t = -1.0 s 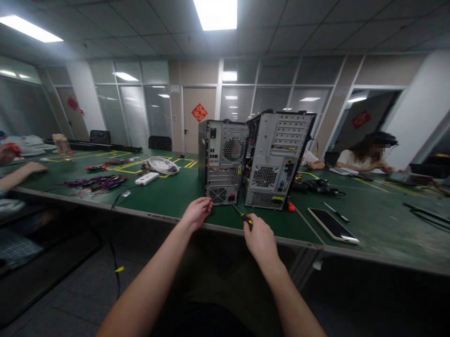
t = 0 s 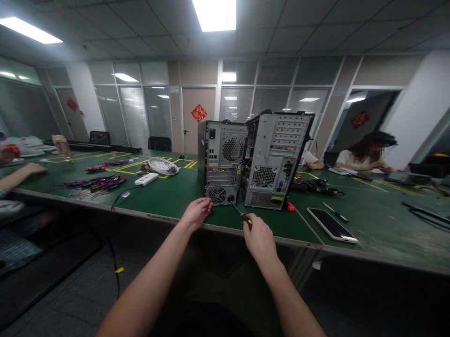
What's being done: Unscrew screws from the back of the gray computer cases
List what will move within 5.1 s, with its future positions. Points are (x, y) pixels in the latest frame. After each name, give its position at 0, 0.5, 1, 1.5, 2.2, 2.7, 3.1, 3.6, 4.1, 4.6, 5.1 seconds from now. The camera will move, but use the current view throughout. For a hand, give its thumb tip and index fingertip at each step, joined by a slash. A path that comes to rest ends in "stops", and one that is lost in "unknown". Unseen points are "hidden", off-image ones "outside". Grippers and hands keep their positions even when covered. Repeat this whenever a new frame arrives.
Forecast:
left hand: (211, 201)/(210, 200) (211, 201)/(211, 200) (228, 199)/(228, 202) (229, 194)/(232, 201) stops

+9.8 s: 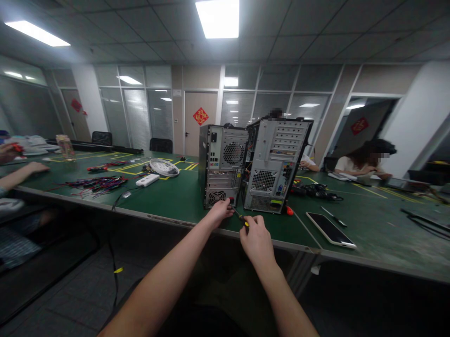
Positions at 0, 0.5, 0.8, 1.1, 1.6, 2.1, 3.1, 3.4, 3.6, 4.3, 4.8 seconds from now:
left hand: (230, 197)/(231, 203) (230, 197)/(231, 203) (229, 197)/(231, 203) (229, 197)/(231, 203) (225, 198)/(224, 201) (215, 194)/(202, 181) stops

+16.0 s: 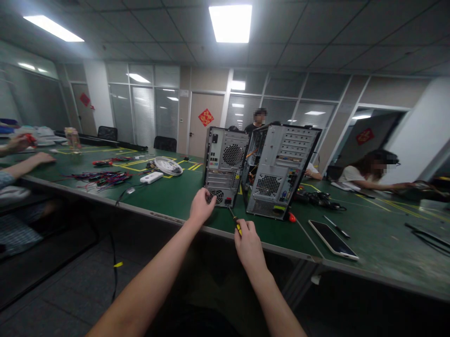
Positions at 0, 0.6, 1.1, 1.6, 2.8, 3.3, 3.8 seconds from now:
black and yellow screwdriver: (236, 222) (238, 215) (237, 211) (236, 212) (233, 208) stops
left hand: (215, 197)/(211, 195) (217, 191)/(204, 176) (214, 188)/(204, 178) (213, 188)/(203, 178) (209, 188)/(204, 182) stops
right hand: (238, 229)/(234, 223) (239, 219)/(236, 215) (235, 214)/(233, 209) (236, 215)/(237, 211) (234, 213)/(234, 209) stops

